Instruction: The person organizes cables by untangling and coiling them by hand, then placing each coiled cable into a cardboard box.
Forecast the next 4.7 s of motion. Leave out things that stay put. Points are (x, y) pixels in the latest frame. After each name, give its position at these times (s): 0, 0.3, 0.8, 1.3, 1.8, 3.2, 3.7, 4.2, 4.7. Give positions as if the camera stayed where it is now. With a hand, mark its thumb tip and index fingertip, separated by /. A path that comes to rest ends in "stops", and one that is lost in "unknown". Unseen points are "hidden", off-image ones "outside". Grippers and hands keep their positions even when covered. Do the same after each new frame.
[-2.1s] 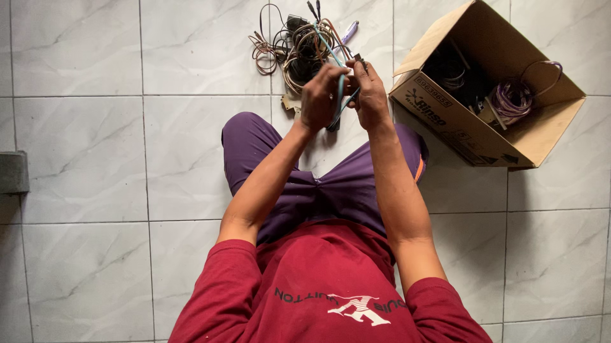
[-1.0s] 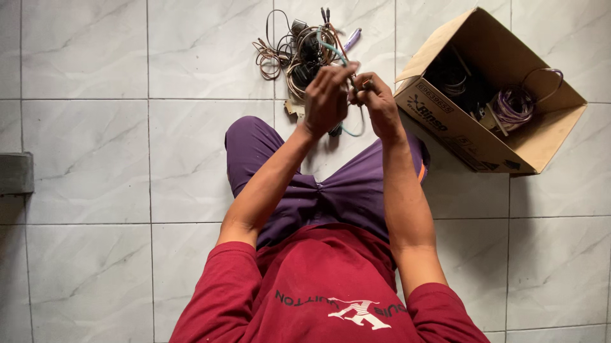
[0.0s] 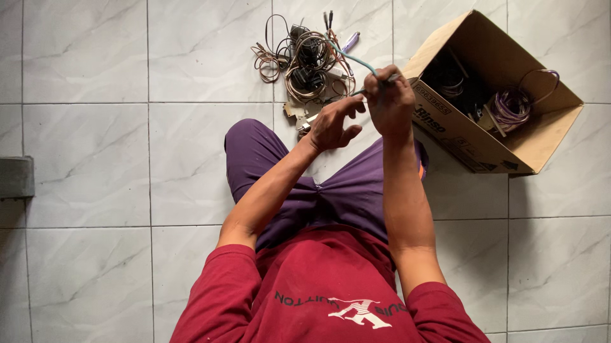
light blue cable: (368, 72) (358, 93) (356, 96) (361, 82) (351, 86) (342, 95) (334, 88) (329, 89) (332, 95)
left hand: (363, 126)/(362, 102) (343, 88)/(344, 63) (360, 98)/(365, 91) (343, 110)/(353, 102) (337, 95)/(338, 87) (327, 82)/(337, 93) (290, 57)/(305, 45) (324, 80)/(328, 60) (327, 91)/(335, 89)
right hand: (394, 76)/(383, 79) (385, 95)/(376, 104) (373, 79)/(365, 76) (386, 75)/(378, 70) (367, 71)/(363, 57) (359, 83)/(356, 82) (346, 90)/(349, 91) (334, 102)/(331, 91) (331, 102)/(334, 94)

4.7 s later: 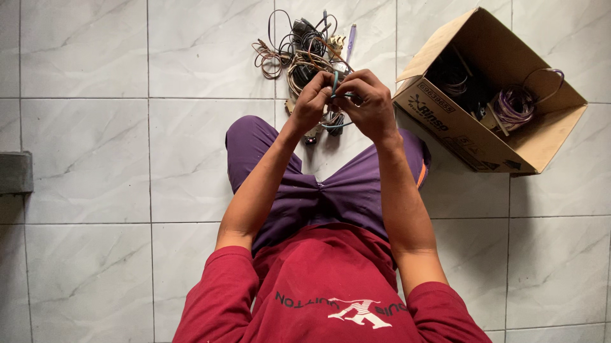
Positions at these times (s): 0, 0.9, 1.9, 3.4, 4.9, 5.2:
light blue cable: (335, 92) (348, 87) (309, 75) (308, 69) (331, 72) (313, 70)
left hand: (330, 87)/(337, 86) (326, 85)/(336, 108) (309, 60)/(312, 53) (309, 59)/(310, 44) (323, 71)/(339, 83) (302, 58)/(322, 52)
right hand: (334, 99)/(337, 91) (375, 74)/(366, 72) (327, 114)/(323, 104) (325, 113)/(328, 109) (351, 85)/(342, 71) (330, 106)/(328, 101)

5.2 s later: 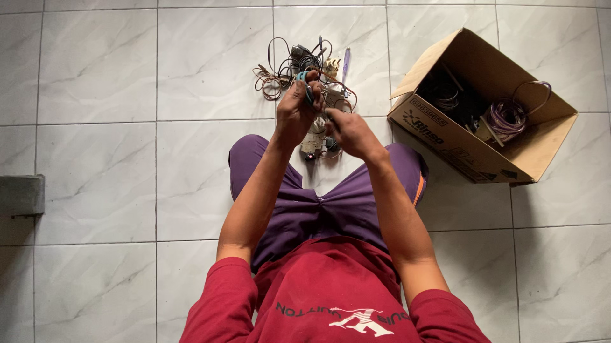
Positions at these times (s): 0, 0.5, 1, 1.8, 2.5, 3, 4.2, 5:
light blue cable: (308, 91) (306, 95) (320, 101) (324, 119) (335, 114) (334, 117) (333, 128) (333, 123)
left hand: (297, 79)/(316, 74) (294, 82)/(309, 74) (325, 102)/(329, 93) (314, 97)/(327, 126) (325, 105)/(336, 103) (318, 99)/(332, 100) (325, 106)/(329, 112) (333, 118)/(332, 107)
right hand: (326, 123)/(324, 118) (332, 131)/(325, 124) (324, 126)/(327, 124) (330, 120)/(324, 108) (342, 107)/(341, 97) (336, 115)/(339, 107) (335, 114)/(341, 107) (338, 123)/(336, 110)

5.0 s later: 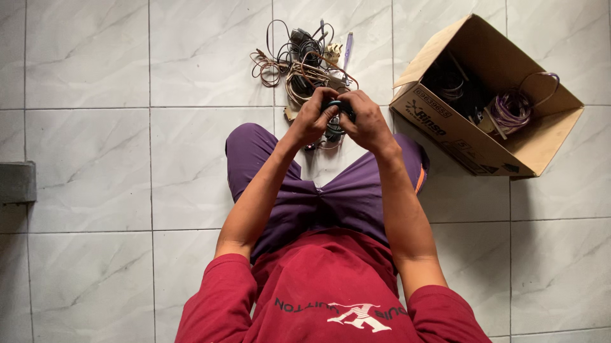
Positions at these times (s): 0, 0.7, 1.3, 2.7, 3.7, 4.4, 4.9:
light blue cable: (336, 112) (334, 107) (340, 109) (370, 105) (401, 107) (450, 110) (496, 128)
left hand: (337, 107)/(336, 95) (328, 98)/(332, 80) (344, 109)/(341, 94) (374, 102)/(367, 86) (394, 109)/(390, 89) (443, 114)/(437, 92) (488, 126)/(486, 110)
right hand: (342, 112)/(340, 98) (343, 105)/(340, 87) (350, 97)/(351, 100) (379, 108)/(387, 98) (414, 115)/(427, 104) (457, 120)/(468, 111) (503, 135)/(516, 128)

